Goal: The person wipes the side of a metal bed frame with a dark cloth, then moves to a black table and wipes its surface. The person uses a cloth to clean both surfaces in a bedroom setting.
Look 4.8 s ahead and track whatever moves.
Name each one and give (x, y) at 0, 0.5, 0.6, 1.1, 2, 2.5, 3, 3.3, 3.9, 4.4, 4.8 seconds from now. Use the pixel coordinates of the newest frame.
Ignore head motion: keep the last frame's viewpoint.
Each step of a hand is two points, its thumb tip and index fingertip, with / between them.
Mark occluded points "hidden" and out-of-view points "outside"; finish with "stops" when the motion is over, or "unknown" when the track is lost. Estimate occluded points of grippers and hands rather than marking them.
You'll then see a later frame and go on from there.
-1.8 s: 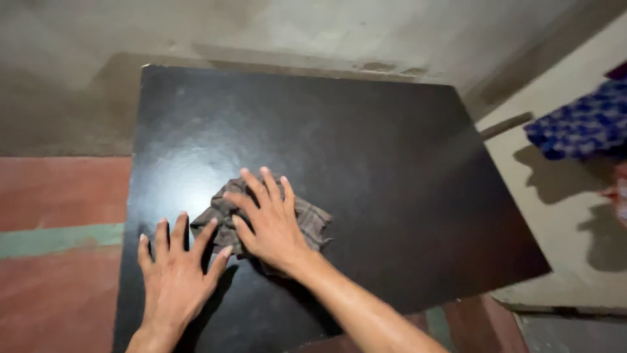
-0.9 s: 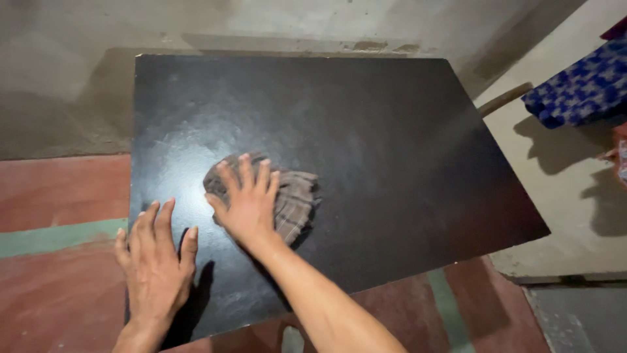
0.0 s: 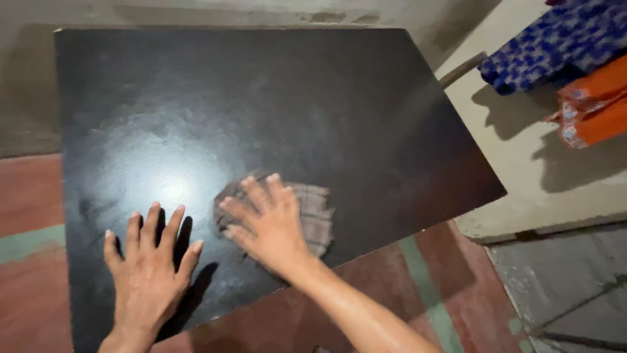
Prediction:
dark gray plaid cloth: (274, 221) (210, 259) (218, 259) (283, 208) (256, 243) (206, 254) (351, 206) (340, 238) (400, 240) (430, 203) (476, 212)
left hand: (199, 246)/(180, 208) (229, 240)/(212, 209) (238, 244)/(222, 213) (213, 254)/(177, 224) (192, 267)/(153, 236) (193, 282)/(159, 243) (250, 258)/(218, 228) (299, 254)/(274, 220) (351, 245)/(327, 213) (385, 241)/(362, 208) (415, 238)/(397, 202)
right hand: (228, 234)/(224, 205) (180, 287)/(166, 255) (201, 300)/(184, 273) (231, 206)/(243, 172) (214, 263)/(213, 224) (162, 279)/(156, 237) (313, 206)/(319, 180) (308, 245)/(312, 215) (368, 240)/(381, 210) (395, 191)/(412, 168) (445, 208)/(457, 181)

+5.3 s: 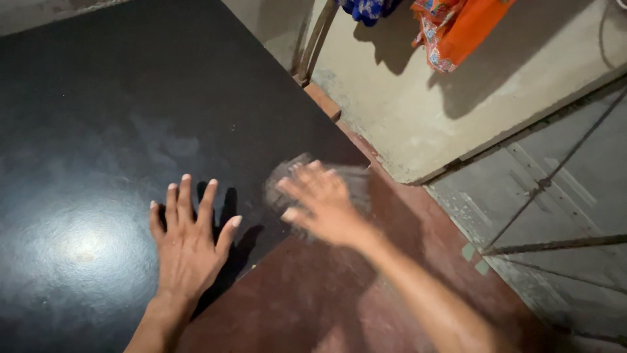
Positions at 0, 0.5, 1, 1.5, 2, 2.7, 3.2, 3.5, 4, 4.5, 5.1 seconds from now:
dark gray plaid cloth: (316, 194) (278, 188) (296, 166) (302, 166) (269, 181) (288, 196) (265, 175) (303, 152) (280, 152) (254, 156) (210, 98)
left hand: (234, 218)/(209, 181) (232, 209)/(209, 183) (228, 206)/(208, 182) (231, 209)/(205, 180) (232, 211)/(196, 178) (231, 189)/(199, 151) (222, 177)/(191, 141) (216, 175)/(189, 143) (192, 161)/(159, 132) (153, 152)/(115, 124) (123, 128)/(87, 101)
right hand: (282, 217)/(277, 181) (247, 212)/(240, 173) (257, 177)/(267, 139) (265, 173)/(277, 138) (236, 189)/(243, 151) (258, 221)/(247, 186) (229, 196)/(233, 164) (267, 149)/(276, 120) (242, 159)/(242, 128) (220, 173)/(213, 140) (170, 113)/(168, 81)

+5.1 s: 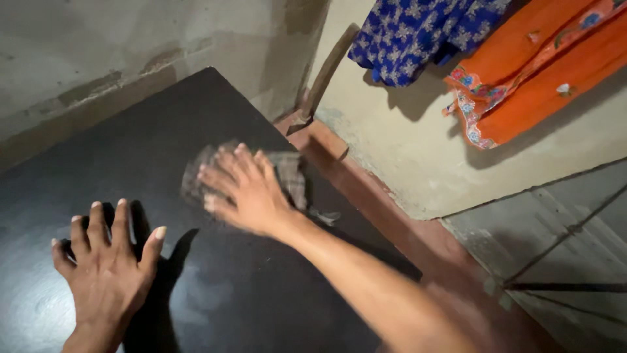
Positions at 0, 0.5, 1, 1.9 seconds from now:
dark gray plaid cloth: (245, 184) (234, 145) (221, 139) (218, 160)
left hand: (158, 234)/(117, 205) (153, 222)/(108, 197) (146, 215)/(95, 196) (145, 206)/(96, 179)
right hand: (205, 207)/(201, 172) (190, 162)/(191, 128) (167, 155)/(176, 119) (190, 178)/(176, 144)

